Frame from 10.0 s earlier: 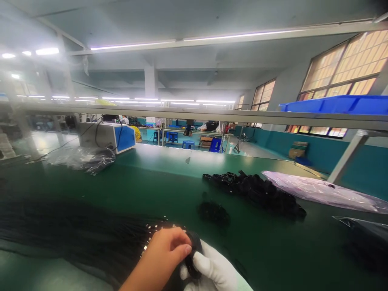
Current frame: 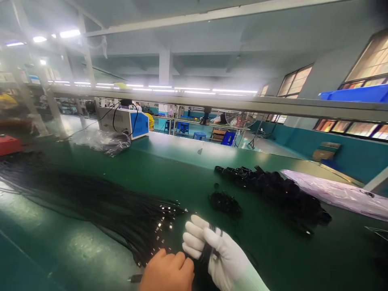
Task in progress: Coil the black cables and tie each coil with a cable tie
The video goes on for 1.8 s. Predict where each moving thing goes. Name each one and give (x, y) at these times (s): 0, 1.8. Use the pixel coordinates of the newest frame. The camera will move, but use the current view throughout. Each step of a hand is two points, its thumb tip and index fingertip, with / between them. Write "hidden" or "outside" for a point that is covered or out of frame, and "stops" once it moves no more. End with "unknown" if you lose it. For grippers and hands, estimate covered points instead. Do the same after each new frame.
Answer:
black cable: (207, 252) (200, 273)
left hand: (181, 264)/(183, 275) (204, 256)/(203, 253)
right hand: (205, 228)/(195, 219) (214, 263)/(210, 280)

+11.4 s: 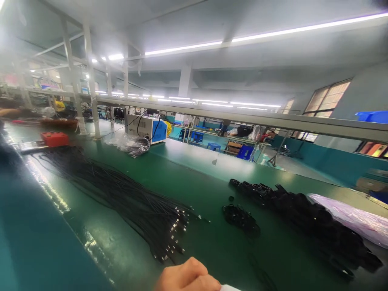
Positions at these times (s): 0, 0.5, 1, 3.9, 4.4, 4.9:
black cable: hidden (205, 273) (202, 272) hidden (232, 260) (212, 265)

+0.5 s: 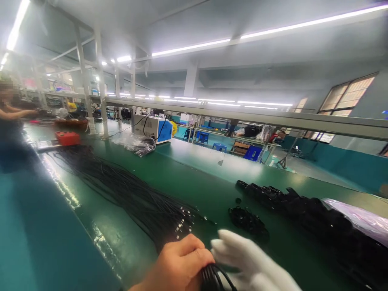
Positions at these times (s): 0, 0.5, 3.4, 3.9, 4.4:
black cable: (211, 277) (208, 276) hidden (239, 265) (218, 270)

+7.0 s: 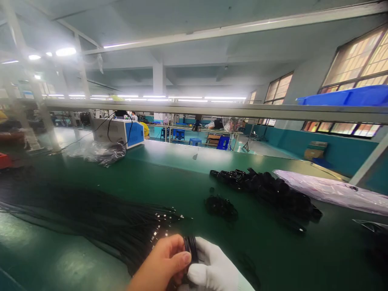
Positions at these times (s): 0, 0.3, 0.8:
left hand: (194, 255)/(186, 261) (187, 248)/(187, 255) (179, 243)/(193, 241)

